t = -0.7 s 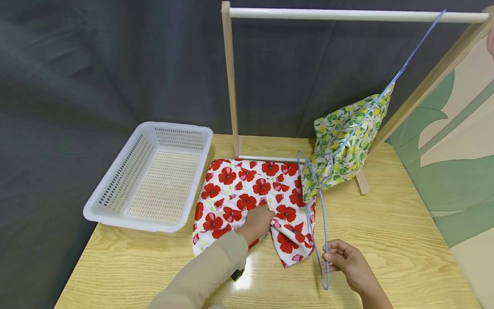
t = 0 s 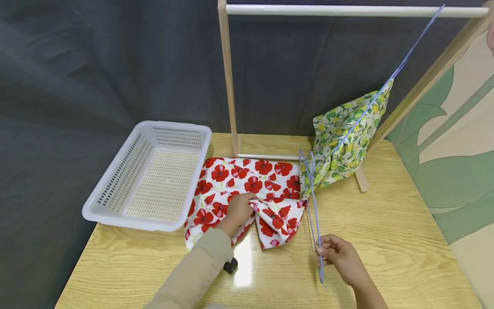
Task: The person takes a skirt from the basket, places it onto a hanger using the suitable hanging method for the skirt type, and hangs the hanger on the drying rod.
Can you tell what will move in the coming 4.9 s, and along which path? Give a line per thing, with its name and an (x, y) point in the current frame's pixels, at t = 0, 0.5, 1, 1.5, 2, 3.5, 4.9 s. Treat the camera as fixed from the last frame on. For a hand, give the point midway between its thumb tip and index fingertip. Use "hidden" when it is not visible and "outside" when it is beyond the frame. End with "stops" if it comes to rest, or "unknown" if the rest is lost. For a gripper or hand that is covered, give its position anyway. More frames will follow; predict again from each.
blue wire hanger: (312, 187) (312, 185) (312, 186) (311, 190) (305, 192) (299, 196) (287, 194)
white skirt with red flowers: (250, 190) (248, 191) (241, 187) (237, 182) (238, 183) (247, 197) (248, 197)
left hand: (258, 203) (248, 193) (237, 179) (232, 171) (232, 170) (244, 178) (273, 215)
right hand: (323, 248) (322, 246) (322, 246) (320, 249) (312, 251) (301, 254) (292, 252)

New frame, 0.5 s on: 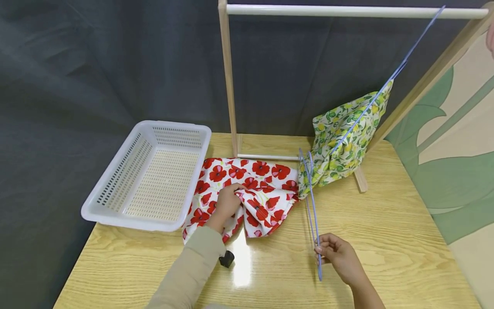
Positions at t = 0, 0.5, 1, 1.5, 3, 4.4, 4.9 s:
blue wire hanger: (311, 185) (312, 186) (310, 190) (304, 192) (298, 196) (286, 194) (280, 194)
white skirt with red flowers: (247, 191) (240, 187) (237, 182) (238, 183) (246, 197) (247, 197) (248, 200)
left hand: (247, 193) (236, 179) (232, 171) (231, 170) (244, 178) (272, 215) (275, 219)
right hand: (321, 246) (322, 246) (319, 249) (311, 251) (300, 254) (291, 252) (290, 253)

